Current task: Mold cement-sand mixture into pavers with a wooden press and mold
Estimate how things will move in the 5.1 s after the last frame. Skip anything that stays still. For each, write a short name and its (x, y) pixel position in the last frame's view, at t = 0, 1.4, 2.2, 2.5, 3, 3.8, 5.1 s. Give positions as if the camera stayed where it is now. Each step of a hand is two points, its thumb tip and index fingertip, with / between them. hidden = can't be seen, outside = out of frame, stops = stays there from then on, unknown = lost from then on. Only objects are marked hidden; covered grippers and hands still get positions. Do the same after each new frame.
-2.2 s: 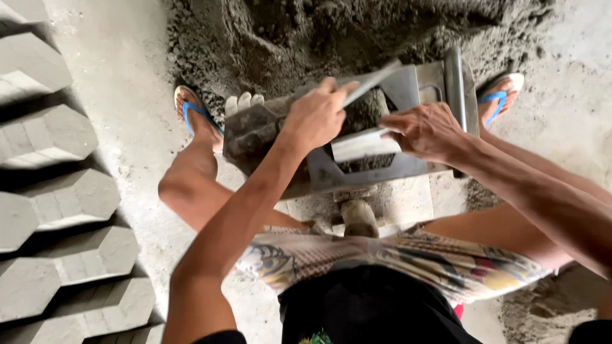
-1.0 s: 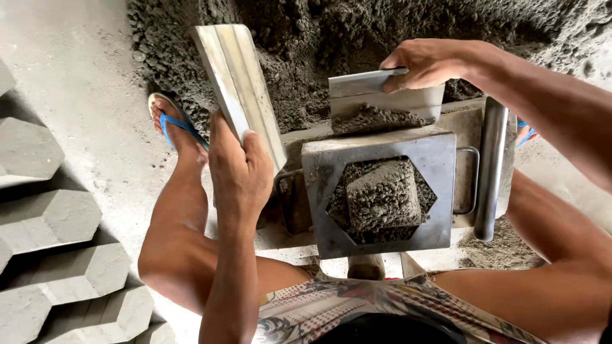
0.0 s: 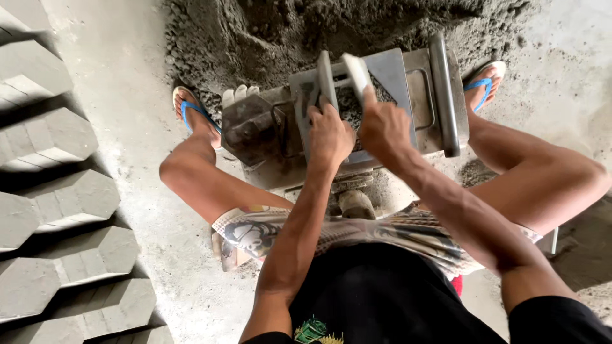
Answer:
stained metal scraper plate: (326, 81) (278, 103) (332, 25) stops
gray metal scraper plate: (358, 78) (454, 129) (365, 33) stops
steel pipe: (445, 94) (445, 94) (445, 94) (445, 94) (445, 94) (445, 94) (395, 132)
hexagonal wooden press: hidden hidden hidden hidden (232, 246) (322, 112) (364, 103)
left hand: (342, 127)/(326, 104) (281, 112)/(277, 103) (329, 21)/outside (254, 109)/(216, 85) (244, 232)/(216, 235) (339, 110)/(319, 73) (352, 111)/(348, 80)
right hand: (376, 119)/(373, 92) (451, 121)/(466, 114) (382, 5)/outside (241, 86)/(216, 73) (209, 256)/(186, 247) (462, 64)/(468, 51) (393, 115)/(387, 137)

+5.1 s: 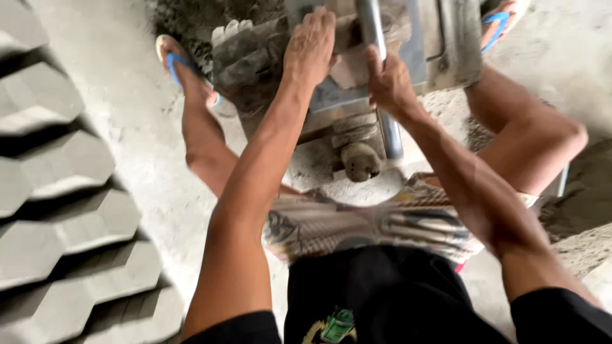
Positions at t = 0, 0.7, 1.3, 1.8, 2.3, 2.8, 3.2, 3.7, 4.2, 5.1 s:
steel pipe: (381, 72) (380, 79) (433, 31) hidden hidden hidden (437, 29) stops
hexagonal wooden press: (352, 50) (352, 56) (358, 50) (354, 54) (198, 190) (210, 223) hidden hidden hidden hidden
left hand: (341, 62)/(335, 25) (339, 65)/(330, 38) (371, 71)/(352, 31) (363, 60)/(350, 9) (209, 184)/(169, 175) (215, 159)/(203, 152) (337, 68)/(301, 50) outside outside outside
right hand: (379, 54)/(374, 81) (380, 60)/(375, 80) (437, 56)/(439, 17) (389, 48)/(373, 13) (205, 170)/(193, 157) (235, 145)/(228, 128) (365, 42)/(387, 2) unknown

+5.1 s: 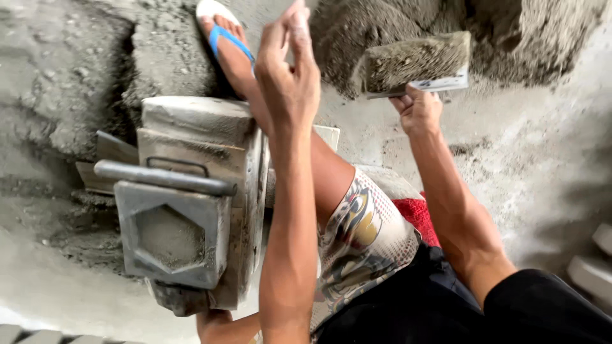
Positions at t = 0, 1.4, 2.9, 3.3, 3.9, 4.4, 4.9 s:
wide shiny metal scraper: (417, 65) (117, 270) hidden (148, 278) (154, 249) (171, 224) (142, 289)
left hand: (293, 25)/(299, 9) (167, 293)/(150, 285) (162, 261)/(137, 265) outside/(131, 339) (168, 243)/(144, 243) (167, 246)/(143, 245) (157, 253)/(133, 253)
right hand: (405, 85)/(416, 86) (121, 222)/(115, 223) unknown

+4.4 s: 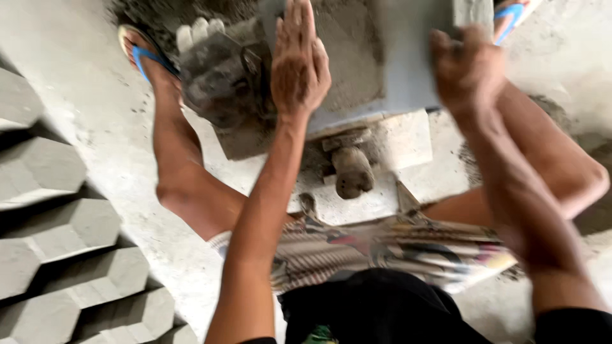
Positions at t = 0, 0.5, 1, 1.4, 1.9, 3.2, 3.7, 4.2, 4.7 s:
steel pipe: (431, 88) (431, 88) (431, 88) (431, 88) (431, 88) (431, 88) (423, 40) (420, 50) (507, 43)
dark hexagonal press plate with handle: (218, 78) (218, 78) (218, 78) (218, 78) (218, 78) (191, 85) (355, 45) (353, 49) (352, 52)
wide shiny metal scraper: (413, 55) (327, 52) outside (591, 192) outside hidden hidden hidden hidden
left hand: (314, 43)/(304, 7) (323, 38)/(305, 0) outside outside outside (224, 85)/(191, 72) (382, 69)/(355, 40) (382, 67)/(357, 36) (389, 60)/(362, 28)
right hand: (447, 27)/(460, 39) (355, 55)/(358, 73) outside (565, 203)/(598, 197) outside (464, 42)/(481, 14) (449, 45)/(449, 37) (441, 69)/(440, 56) (503, 27)/outside

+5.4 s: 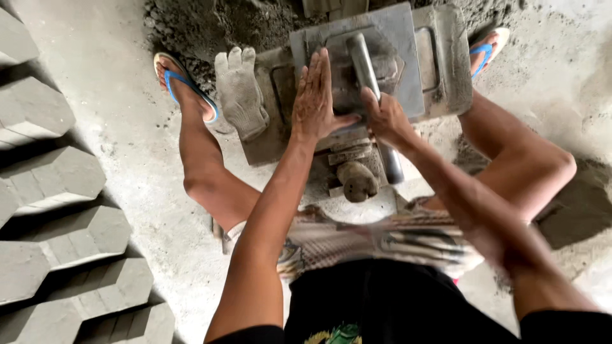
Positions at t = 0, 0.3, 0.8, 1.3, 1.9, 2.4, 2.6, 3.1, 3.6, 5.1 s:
square metal mold with hexagonal cavity: (356, 69) (356, 69) (356, 69) (356, 69) (352, 79) (350, 83) (351, 101) (351, 85) (378, 188) (357, 169)
steel pipe: (375, 107) (403, 64) (383, 109) (378, 109) (455, 74) (460, 84) stops
dark hexagonal press plate with handle: (358, 71) (358, 71) (358, 71) (358, 71) (358, 71) (356, 81) (353, 94) (351, 71) (380, 192) (380, 191)
left hand: (365, 122)/(325, 60) (363, 126)/(325, 61) (359, 124)/(324, 62) (363, 125)/(325, 61) (275, 67)/(268, 71) (268, 70)/(276, 88) (272, 90)/(270, 96) (269, 54)/(269, 46) (304, 179)/(307, 188) (264, 88)/(248, 69)
right hand: (370, 90)/(366, 107) (385, 92)/(392, 84) (374, 100)/(376, 115) (367, 98)/(370, 115) (448, 63)/(454, 85) (447, 55)/(446, 38) (420, 64)/(413, 62) (438, 56)/(430, 66) (437, 165)/(436, 177) (310, 114)/(283, 104)

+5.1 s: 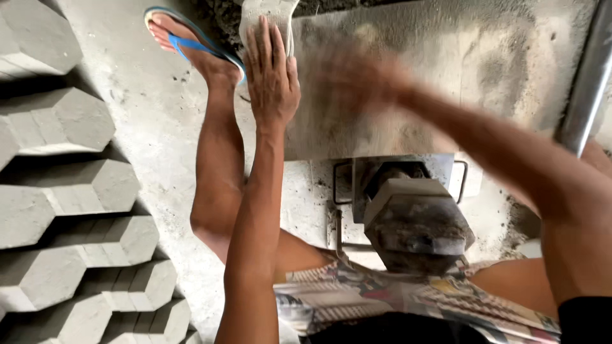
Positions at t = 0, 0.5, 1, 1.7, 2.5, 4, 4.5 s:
dark hexagonal press plate with handle: (419, 234) (419, 234) (411, 230) (290, 92) (273, 85) hidden hidden
fresh hexagonal cement paver: (409, 193) (409, 193) (409, 193) (409, 193) (406, 174) outside (27, 267)
left hand: (291, 56)/(273, 24) (398, 210)/(394, 179) (408, 249)/(409, 219) (300, 113)/(280, 77) (339, 187)/(364, 188) outside outside
right hand: (345, 107)/(312, 86) (449, 199)/(444, 179) (418, 245)/(414, 225) (308, 104)/(285, 84) (471, 172)/(447, 165) outside outside

